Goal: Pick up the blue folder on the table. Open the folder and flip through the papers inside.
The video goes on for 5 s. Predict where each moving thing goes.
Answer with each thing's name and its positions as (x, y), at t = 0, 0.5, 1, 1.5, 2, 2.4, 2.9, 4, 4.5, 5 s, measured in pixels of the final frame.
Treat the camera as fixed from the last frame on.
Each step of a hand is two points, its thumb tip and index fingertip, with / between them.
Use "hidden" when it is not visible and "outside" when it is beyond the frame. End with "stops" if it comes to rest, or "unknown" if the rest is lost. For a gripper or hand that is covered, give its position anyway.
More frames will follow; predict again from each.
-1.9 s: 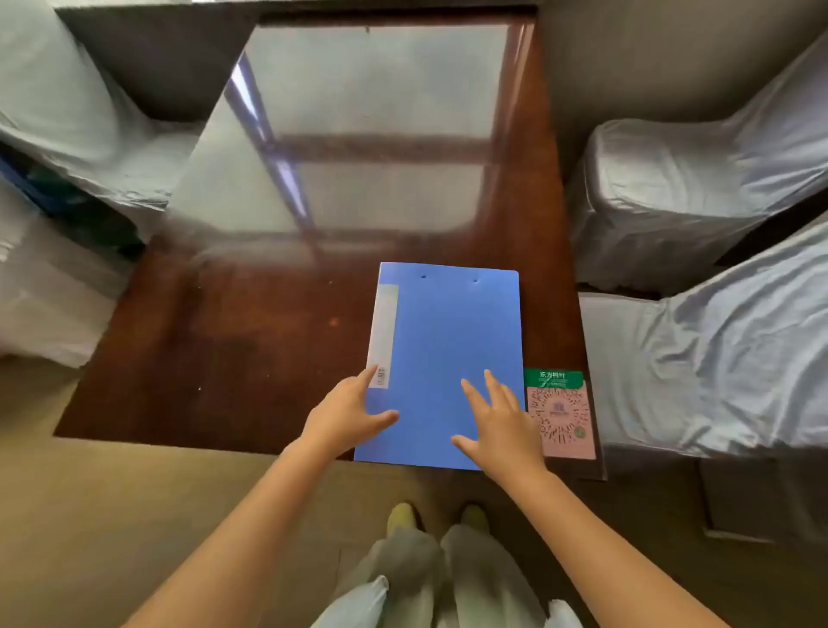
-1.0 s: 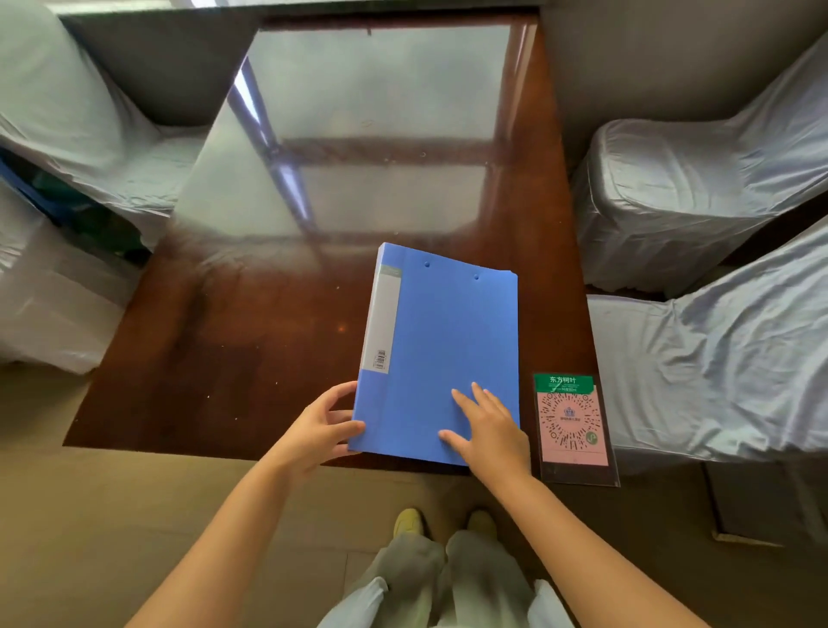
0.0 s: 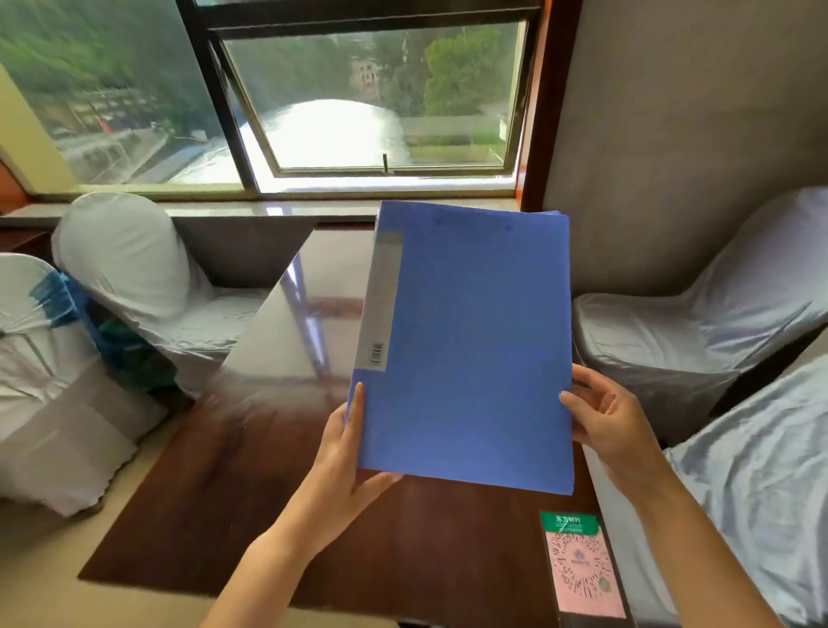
blue folder: (466, 347) (418, 363) (377, 329) (384, 341) (384, 338) (391, 334) (389, 323) (370, 334) (386, 327) (377, 323)
orange-bordered menu sheet: hidden (496, 348) (496, 348) (512, 338) (508, 305) (396, 332) (336, 310) (336, 310) hidden hidden
orange-bordered menu sheet: hidden hidden hidden hidden (566, 332) (566, 332) (566, 332) (508, 313) (347, 312) (322, 313)
left hand: (402, 472)/(360, 379) (347, 434)/(373, 404) (365, 446)/(359, 411) (374, 453)/(365, 418) (393, 453)/(385, 429) (379, 421)/(391, 399) (384, 441)/(374, 401) (372, 443)/(363, 407) (385, 451)/(392, 415) (374, 441)/(360, 400)
right hand: (555, 388)/(550, 365) (569, 400)/(572, 350) (582, 415)/(588, 363) (586, 413)/(608, 345) (537, 361)/(560, 311) (344, 443)/(351, 381) (612, 422)/(613, 342) (563, 393)/(538, 372) (377, 424)/(374, 369) (614, 403)/(623, 327)

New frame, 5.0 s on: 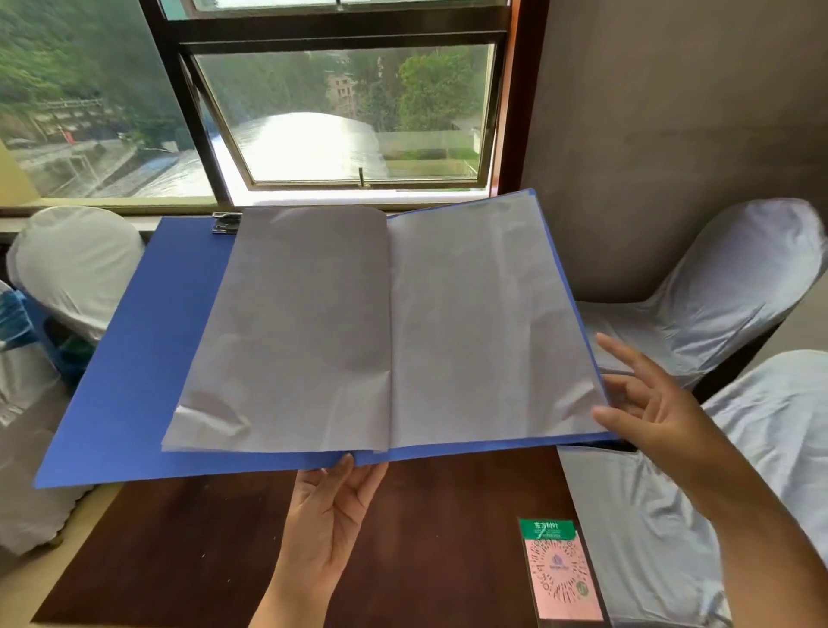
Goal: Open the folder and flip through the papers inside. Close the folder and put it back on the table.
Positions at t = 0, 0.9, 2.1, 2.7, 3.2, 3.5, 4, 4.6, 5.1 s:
blue folder: (349, 339) (332, 343) (353, 348) (343, 351) (325, 334) (378, 346) (458, 381) (434, 455) (425, 509)
drink photo menu sheet with blank back: (485, 326) (481, 321) (305, 339) (275, 333) (275, 333) (275, 333) hidden hidden hidden
left hand: (348, 458)/(334, 417) (341, 460)/(328, 420) (364, 473)/(355, 424) (336, 477)/(322, 427) (328, 469)/(321, 435) (303, 442)/(327, 413) (358, 466)/(362, 433) (353, 510)/(358, 501) (354, 559)/(357, 558)
right hand: (579, 410)/(584, 336) (557, 373)/(567, 370) (385, 441)/(372, 385) (564, 403)/(566, 362) (553, 408)/(561, 366) (559, 411)/(560, 365) (554, 408)/(542, 368) (510, 499)/(512, 481) (492, 550)/(502, 546)

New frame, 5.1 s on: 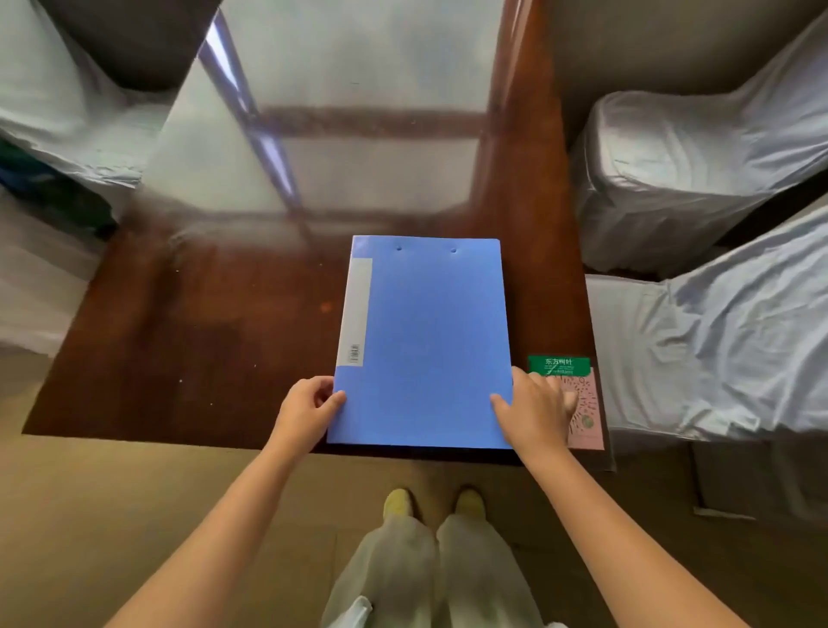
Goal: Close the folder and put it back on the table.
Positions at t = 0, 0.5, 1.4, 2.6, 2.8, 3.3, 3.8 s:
blue folder: (423, 341) (423, 336) (436, 345) (444, 347) stops
left hand: (343, 389)/(346, 387) (373, 469)/(381, 411) (377, 468)/(389, 425) (384, 466)/(395, 425) stops
right hand: (496, 385)/(508, 381) (469, 456)/(473, 401) (500, 475)/(493, 430) (512, 471)/(506, 428) stops

